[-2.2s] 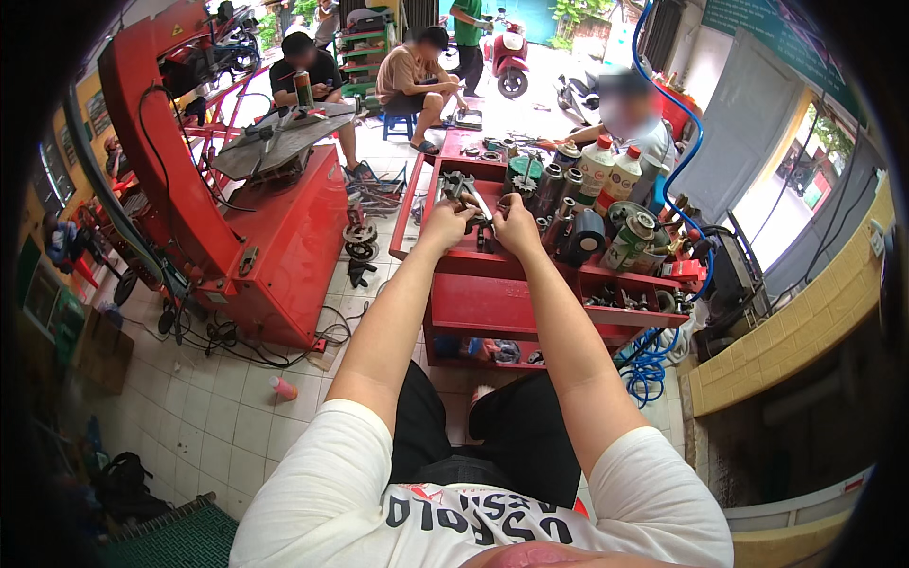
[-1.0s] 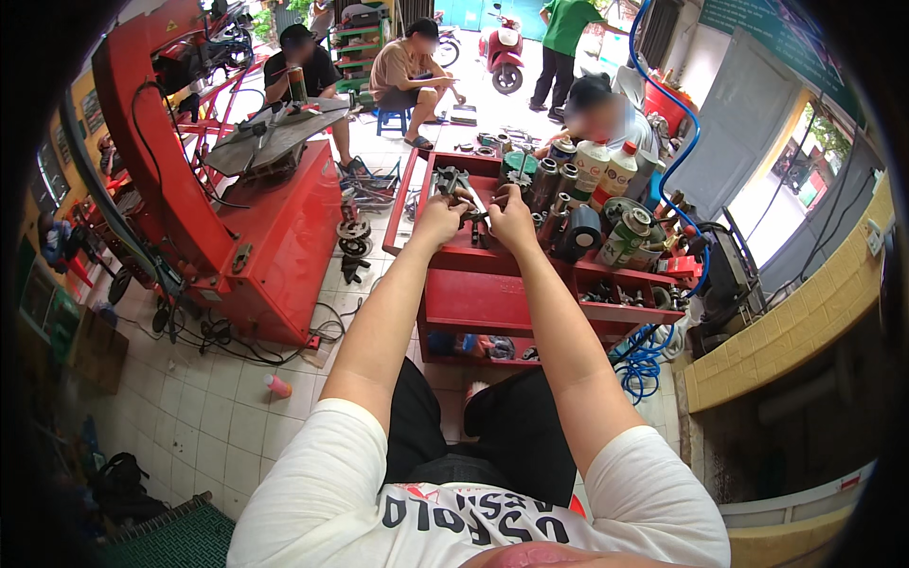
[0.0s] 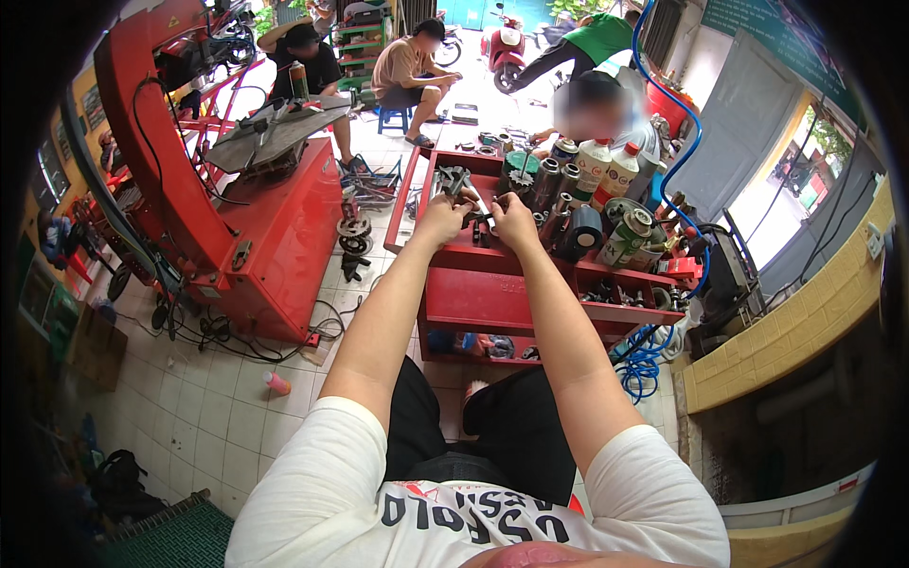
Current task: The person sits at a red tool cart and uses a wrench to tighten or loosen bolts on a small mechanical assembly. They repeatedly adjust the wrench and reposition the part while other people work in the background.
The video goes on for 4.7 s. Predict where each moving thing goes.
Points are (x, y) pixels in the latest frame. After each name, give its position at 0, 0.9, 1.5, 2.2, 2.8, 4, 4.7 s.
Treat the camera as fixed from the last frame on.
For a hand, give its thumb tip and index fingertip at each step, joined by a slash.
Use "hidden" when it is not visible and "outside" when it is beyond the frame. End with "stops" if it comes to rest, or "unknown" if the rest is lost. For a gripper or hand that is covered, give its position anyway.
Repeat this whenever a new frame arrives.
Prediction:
right hand: (495, 207)/(498, 203) (485, 209)/(489, 204) (479, 218)/(485, 211) (468, 220)/(481, 223) (477, 209)/(479, 212) (474, 216)/(483, 205) (477, 217)/(484, 205)

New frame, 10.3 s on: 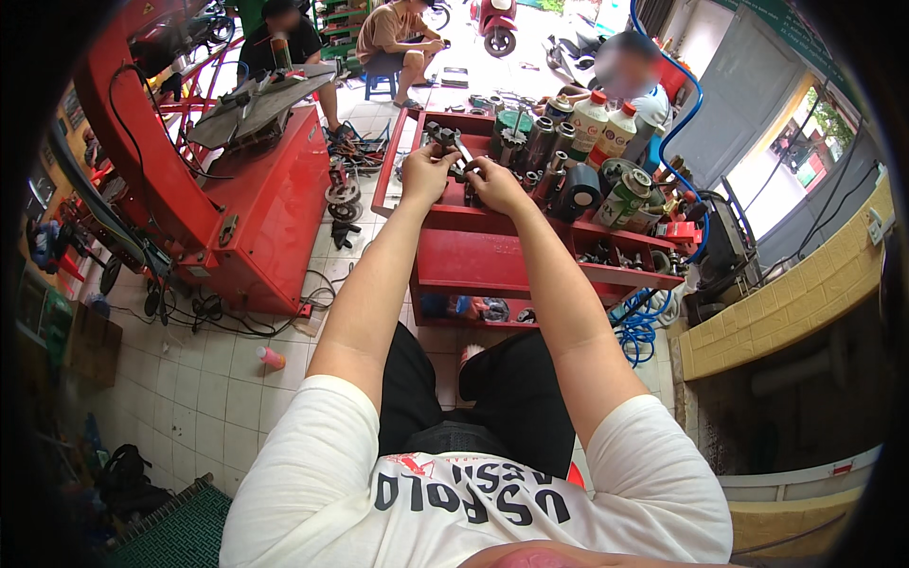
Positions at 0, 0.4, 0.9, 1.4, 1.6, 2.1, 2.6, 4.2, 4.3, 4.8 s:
silver combination wrench: (464, 152) (465, 151) (462, 153) (476, 166) stops
small dark metal assembly: (440, 141) (441, 139) (440, 137) (474, 152) (474, 151) (484, 159) stops
left hand: (458, 155)/(456, 153) (457, 155)/(455, 153) (459, 153)/(456, 153) (464, 164)/(465, 158) (462, 163)/(463, 157) (472, 170)/(472, 165) (466, 165)/(465, 158) (465, 167)/(467, 160) (467, 167)/(469, 161) (477, 169)/(477, 165)
right hand: (467, 179)/(472, 167) (468, 181)/(474, 162) (473, 169)/(478, 160) (475, 163)/(483, 153) (469, 161)/(484, 155) (483, 150)/(501, 142) (477, 153)/(485, 143) (475, 156)/(495, 150) (477, 154)/(496, 152) (490, 154)/(498, 145)

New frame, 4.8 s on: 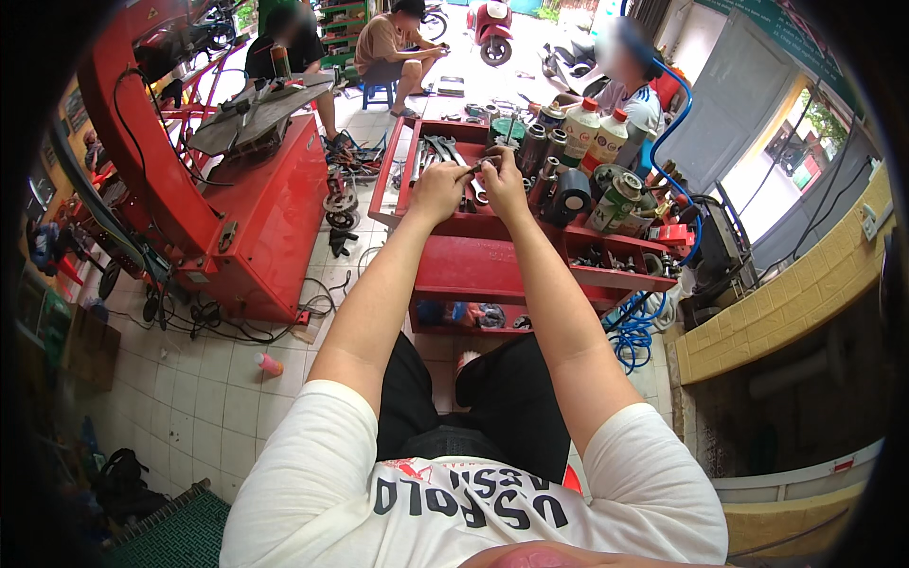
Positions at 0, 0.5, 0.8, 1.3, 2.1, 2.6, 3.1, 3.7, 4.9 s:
small dark metal assembly: (481, 163) (488, 168) (493, 168) (500, 168) (495, 167) (496, 166) (493, 166) (484, 163) (481, 158)
left hand: (470, 176)/(470, 173) (475, 197)/(476, 175) (470, 176)/(466, 167) (474, 182)/(463, 160) (474, 184)/(463, 176) (465, 180)/(452, 178) (460, 172)/(447, 172) (452, 167)/(437, 169) (451, 165)/(435, 168)
right hand: (483, 162)/(491, 153) (500, 155)/(492, 161) (508, 155)/(498, 162) (516, 154)/(505, 161) (506, 152)/(500, 154) (512, 150)/(497, 154) (511, 153)/(504, 155) (492, 156)/(495, 158) (475, 181)/(491, 165)

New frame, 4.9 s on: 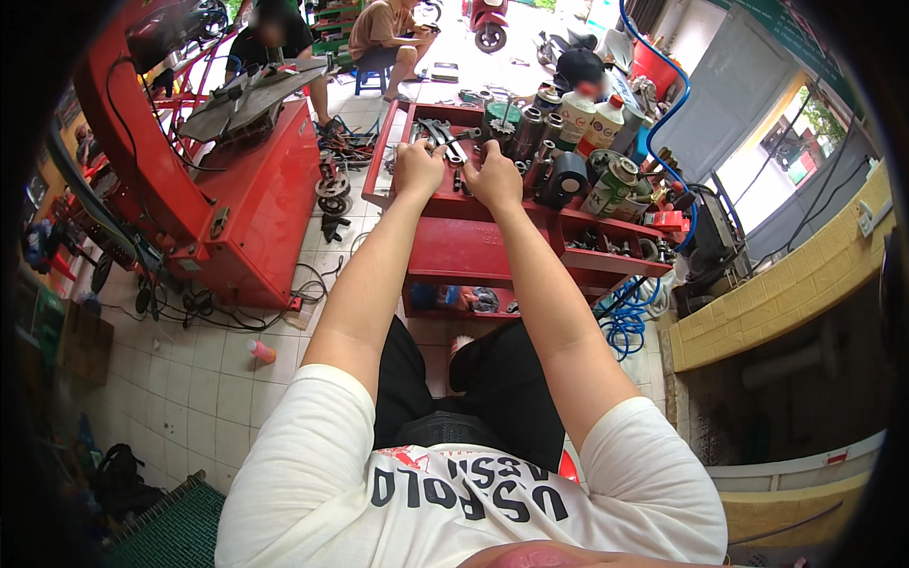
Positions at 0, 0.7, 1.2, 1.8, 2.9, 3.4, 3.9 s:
right hand: (469, 163)/(486, 148) (466, 168)/(477, 134) (464, 169)/(484, 129) (462, 173)/(475, 168) (462, 173)/(477, 137) (469, 166)/(487, 132) (465, 169)/(480, 158)

